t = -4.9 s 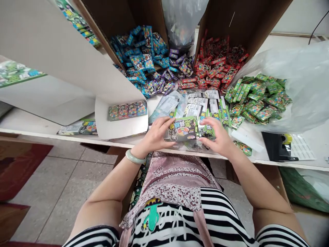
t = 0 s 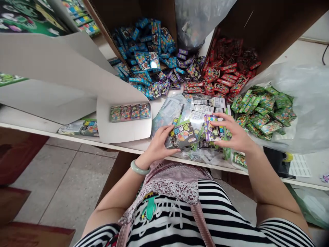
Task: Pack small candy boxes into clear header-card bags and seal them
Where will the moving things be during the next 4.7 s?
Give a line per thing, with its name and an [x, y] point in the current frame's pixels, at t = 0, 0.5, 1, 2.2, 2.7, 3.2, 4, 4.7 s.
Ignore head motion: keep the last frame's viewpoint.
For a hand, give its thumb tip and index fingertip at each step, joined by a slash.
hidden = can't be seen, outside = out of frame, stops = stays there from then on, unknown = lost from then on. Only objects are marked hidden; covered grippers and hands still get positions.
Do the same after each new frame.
clear bag with black and green header card: [181, 135] [185, 139] [181, 133] [161, 129] [157, 134] [179, 129] [183, 138] [182, 138]
small purple candy box: [213, 128] [203, 136] hidden hidden hidden hidden hidden hidden
small blue candy box: [154, 60] [154, 60] [154, 60] [159, 64] [191, 100] [207, 125] [207, 140] [207, 128]
left hand: [180, 149]/[175, 125] [180, 155]/[179, 129] [180, 150]/[174, 124] [152, 150]/[161, 126] [155, 143]/[159, 124] [179, 145]/[171, 121] [180, 154]/[178, 128] [178, 154]/[177, 128]
right hand: [210, 139]/[207, 124] [208, 145]/[198, 134] [195, 139]/[192, 123] [156, 65]/[160, 63] [189, 100]/[187, 97] [207, 131]/[207, 115] [214, 146]/[199, 133] [209, 139]/[199, 124]

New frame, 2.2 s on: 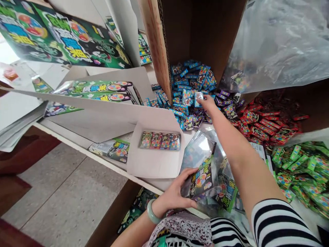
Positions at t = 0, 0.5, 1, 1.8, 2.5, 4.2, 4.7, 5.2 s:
clear bag with black and green header card: [201, 178] [195, 182] [221, 182] [225, 196] [224, 195] [214, 186] [216, 193] [218, 231]
small blue candy box: [199, 99] [240, 152] [249, 178] [268, 219] [270, 204] hidden hidden hidden
left hand: [194, 213]/[198, 171] [197, 201]/[196, 167] [219, 204]/[213, 169] [218, 217]/[222, 182] [218, 218]/[219, 181] [224, 197]/[220, 187] [232, 207]/[225, 189] [229, 202]/[223, 200]
right hand: [196, 99]/[199, 97] [239, 151]/[232, 144] [247, 185]/[248, 164] [276, 229]/[253, 202] [272, 219]/[256, 191] unknown

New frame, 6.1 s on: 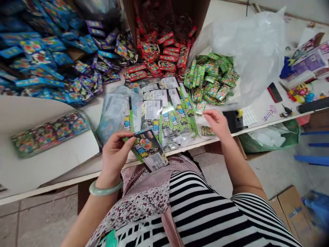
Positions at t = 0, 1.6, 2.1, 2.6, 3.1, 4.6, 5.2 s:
clear bag with black and green header card: [150, 150] [138, 164] [142, 169] [129, 177] [134, 166] [33, 137] [34, 135]
left hand: [134, 137]/[131, 135] [142, 137]/[145, 138] [145, 145]/[144, 140] [139, 143]/[140, 144] [131, 140]/[134, 140] [70, 144]/[61, 129] [127, 124]/[121, 122]

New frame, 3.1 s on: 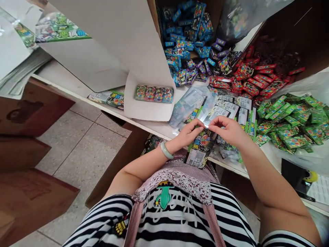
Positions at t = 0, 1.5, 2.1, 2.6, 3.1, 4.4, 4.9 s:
clear bag with black and green header card: [200, 147] [154, 92] stops
clear bag with black and green header card: hidden [212, 124] [212, 124] [204, 115] [207, 123] [206, 138] [204, 147]
left hand: [203, 127]/[203, 129] [160, 105]/[162, 94] [195, 114]/[191, 110] [197, 109]/[199, 114] [192, 118]/[197, 118] [203, 123]/[202, 107] [206, 126]/[201, 128]
right hand: [209, 127]/[211, 128] [196, 133]/[195, 133] [210, 115]/[209, 115] [224, 104]/[221, 97] [215, 119]/[214, 115] [215, 135]/[216, 129] [223, 136]/[220, 139]

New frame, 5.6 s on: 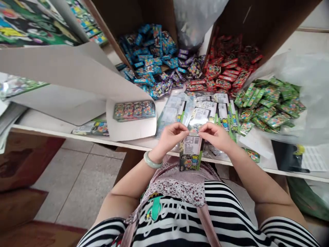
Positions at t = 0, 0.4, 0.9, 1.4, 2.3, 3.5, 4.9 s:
clear bag with black and green header card: [191, 152] [188, 154] [194, 151] [195, 150] [195, 150] [189, 150] [188, 124]
left hand: [191, 131]/[187, 133] [187, 140]/[187, 137] [188, 134]/[184, 133] [188, 134]/[183, 132] [187, 133]/[184, 130] [194, 135]/[189, 133] [173, 123]/[167, 117]
right hand: [197, 133]/[200, 134] [198, 141]/[199, 142] [218, 141]/[216, 133] [258, 141]/[256, 138] [280, 133]/[277, 133] [193, 130]/[194, 131] [267, 113]/[265, 111]

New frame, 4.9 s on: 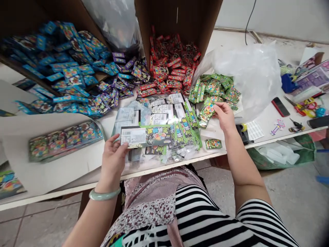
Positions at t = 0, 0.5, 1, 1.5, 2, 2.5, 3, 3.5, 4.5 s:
clear bag with black and green header card: [145, 136] [145, 141] [144, 136] [148, 142] [153, 147] [143, 142] [133, 141] [142, 140] [148, 145]
small green candy box: [209, 108] [181, 124] [179, 127] [169, 135] [168, 143] hidden hidden hidden hidden
small red candy box: hidden hidden hidden hidden hidden hidden [170, 81] [176, 130] [166, 139]
left hand: [127, 140]/[118, 136] [148, 154]/[145, 130] [147, 151]/[139, 124] [150, 155]/[144, 128] [154, 162]/[150, 134] [149, 154]/[136, 129] [140, 152]/[124, 126] [147, 153]/[133, 128] [153, 160]/[146, 133]
right hand: [214, 105]/[213, 104] [184, 116]/[183, 115] [180, 136]/[176, 120] [171, 144]/[160, 130] [169, 153]/[156, 135] [170, 109]/[166, 107] [172, 86]/[170, 83] [172, 126]/[168, 127] [171, 147]/[157, 135]

